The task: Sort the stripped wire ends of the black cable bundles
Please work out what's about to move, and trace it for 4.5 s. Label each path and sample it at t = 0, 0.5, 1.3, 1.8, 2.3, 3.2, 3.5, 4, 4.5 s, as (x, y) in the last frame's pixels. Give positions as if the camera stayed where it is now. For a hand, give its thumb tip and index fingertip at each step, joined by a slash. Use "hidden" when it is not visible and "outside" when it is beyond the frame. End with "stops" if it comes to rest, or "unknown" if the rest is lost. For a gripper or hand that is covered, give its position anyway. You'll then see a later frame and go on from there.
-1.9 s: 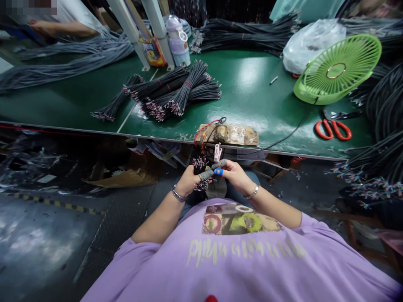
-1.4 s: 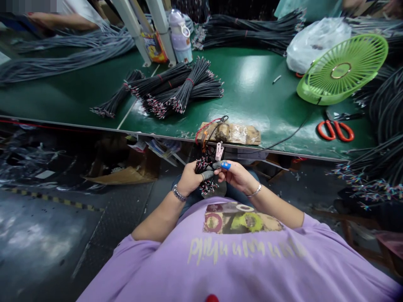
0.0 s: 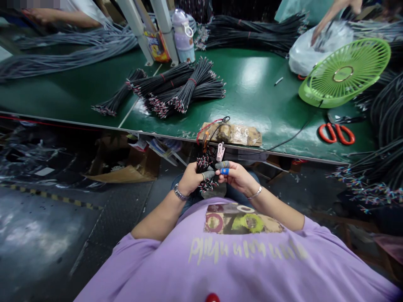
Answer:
black cable bundle with stripped ends: (205, 173) (205, 175) (202, 176) (202, 177) (203, 177) (200, 163) (202, 163) (203, 167) (206, 172)
left hand: (217, 174)/(212, 173) (216, 177)/(214, 171) (213, 177)/(211, 172) (214, 180)/(212, 175) (214, 179)/(212, 175) (214, 164)/(211, 161) (216, 165)/(213, 162) (216, 168)/(213, 164) (217, 175)/(216, 170)
right hand: (221, 171)/(219, 167) (218, 171)/(219, 172) (218, 173)/(219, 175) (218, 173)/(221, 177) (217, 173)/(222, 179) (227, 144)/(217, 155) (226, 141)/(217, 150) (232, 145)/(219, 155) (218, 169)/(218, 169)

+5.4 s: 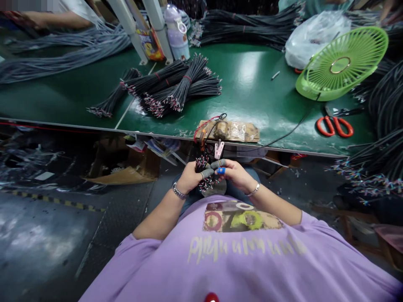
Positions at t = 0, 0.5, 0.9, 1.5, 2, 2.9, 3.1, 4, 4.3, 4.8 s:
black cable bundle with stripped ends: (203, 173) (205, 174) (204, 173) (205, 175) (206, 176) (203, 174) (200, 172) (198, 172) (198, 164) (202, 164)
left hand: (216, 172)/(212, 172) (212, 170)/(211, 169) (212, 171)/(210, 169) (212, 173)/(211, 170) (212, 173)/(211, 171) (212, 172)/(210, 170) (211, 170)/(211, 166) (211, 170)/(210, 169) (211, 162)/(210, 159) (216, 164)/(213, 161)
right hand: (218, 171)/(216, 168) (221, 164)/(220, 165) (221, 167)/(218, 165) (220, 165)/(219, 166) (221, 167)/(219, 168) (219, 171)/(217, 167) (217, 171)/(215, 167) (222, 149)/(218, 155) (223, 139)/(216, 148) (225, 139)/(216, 147)

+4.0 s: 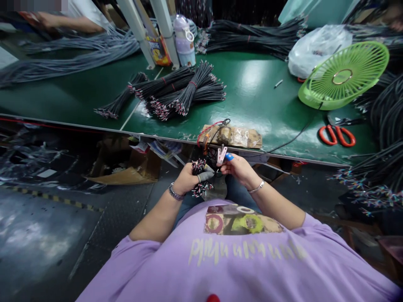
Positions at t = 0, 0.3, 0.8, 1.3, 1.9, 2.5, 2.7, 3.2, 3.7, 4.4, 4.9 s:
black cable bundle with stripped ends: (200, 175) (201, 167) (204, 167) (207, 174) (208, 178) (206, 177) (206, 177) (206, 178) (207, 179) (199, 167) (201, 170)
left hand: (213, 174)/(212, 173) (214, 166)/(212, 163) (218, 168)/(215, 165) (216, 172)/(211, 173) (217, 182)/(218, 173) (217, 177)/(214, 177) (216, 175)/(213, 174) (216, 176)/(213, 174) (215, 178)/(215, 174) (214, 166)/(212, 164) (216, 167)/(213, 168)
right hand: (224, 154)/(221, 160) (226, 144)/(218, 152) (228, 144)/(218, 151) (227, 158)/(220, 165) (213, 174)/(214, 170) (218, 175)/(216, 170) (223, 172)/(220, 170) (224, 170)/(221, 170) (219, 176)/(219, 173) (225, 145)/(217, 153) (229, 146)/(218, 154)

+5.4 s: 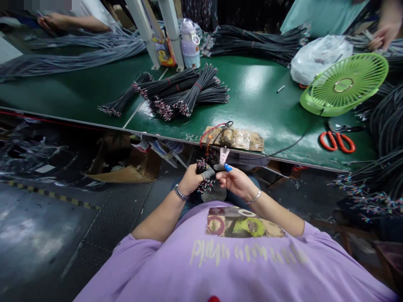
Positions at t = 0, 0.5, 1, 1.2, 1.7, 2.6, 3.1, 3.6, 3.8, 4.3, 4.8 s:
black cable bundle with stripped ends: (203, 174) (208, 179) (207, 181) (207, 180) (211, 176) (210, 179) (204, 177) (201, 173) (202, 174) (210, 180) (208, 177)
left hand: (216, 174)/(212, 174) (220, 181)/(218, 175) (219, 183)/(215, 178) (219, 179)/(214, 175) (221, 171)/(215, 170) (220, 174)/(213, 174) (216, 170)/(213, 177) (214, 168)/(210, 171) (215, 171)/(212, 169) (215, 182)/(217, 169) (221, 178)/(217, 175)
right hand: (224, 164)/(222, 171) (216, 173)/(218, 172) (219, 172)/(222, 174) (228, 154)/(223, 162) (227, 148)/(222, 156) (230, 154)/(224, 162) (230, 157)/(223, 165) (226, 162)/(222, 164) (225, 163)/(221, 164) (216, 176)/(216, 170) (222, 174)/(220, 172)

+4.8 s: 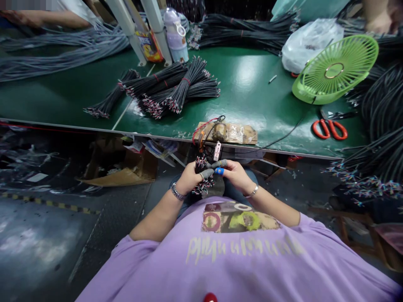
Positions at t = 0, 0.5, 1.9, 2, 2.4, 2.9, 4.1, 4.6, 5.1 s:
black cable bundle with stripped ends: (202, 174) (202, 176) (203, 175) (203, 175) (201, 177) (196, 190) (198, 194) (195, 173) (193, 167)
left hand: (215, 174)/(212, 171) (214, 172)/(210, 173) (211, 169)/(210, 168) (212, 169)/(210, 168) (211, 171)/(208, 169) (210, 185)/(208, 182) (213, 193)/(211, 184) (208, 167)/(206, 170) (208, 163)/(206, 167)
right hand: (216, 170)/(214, 168) (223, 163)/(220, 165) (221, 165)/(218, 165) (221, 165)/(219, 165) (219, 166)/(217, 166) (218, 181)/(214, 176) (217, 190)/(215, 184) (224, 154)/(221, 161) (220, 146)/(217, 157)

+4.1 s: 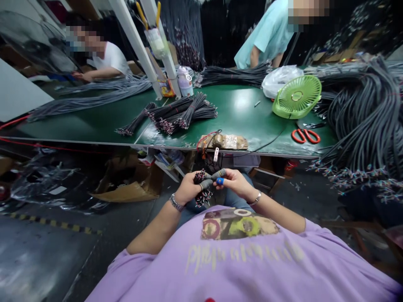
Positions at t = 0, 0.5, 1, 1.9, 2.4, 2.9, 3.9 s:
black cable bundle with stripped ends: (202, 186) (199, 172) (198, 167) (200, 169) (203, 174) (200, 169) (202, 172)
left hand: (214, 185)/(212, 179) (210, 166)/(209, 170) (210, 163)/(208, 167) (212, 165)/(210, 169) (214, 173)/(213, 171) (212, 164)/(210, 164) (213, 167)/(210, 170)
right hand: (217, 181)/(216, 178) (223, 157)/(220, 164) (219, 150)/(217, 160) (223, 150)/(217, 159) (215, 168)/(219, 170) (220, 149)/(214, 157) (222, 155)/(217, 164)

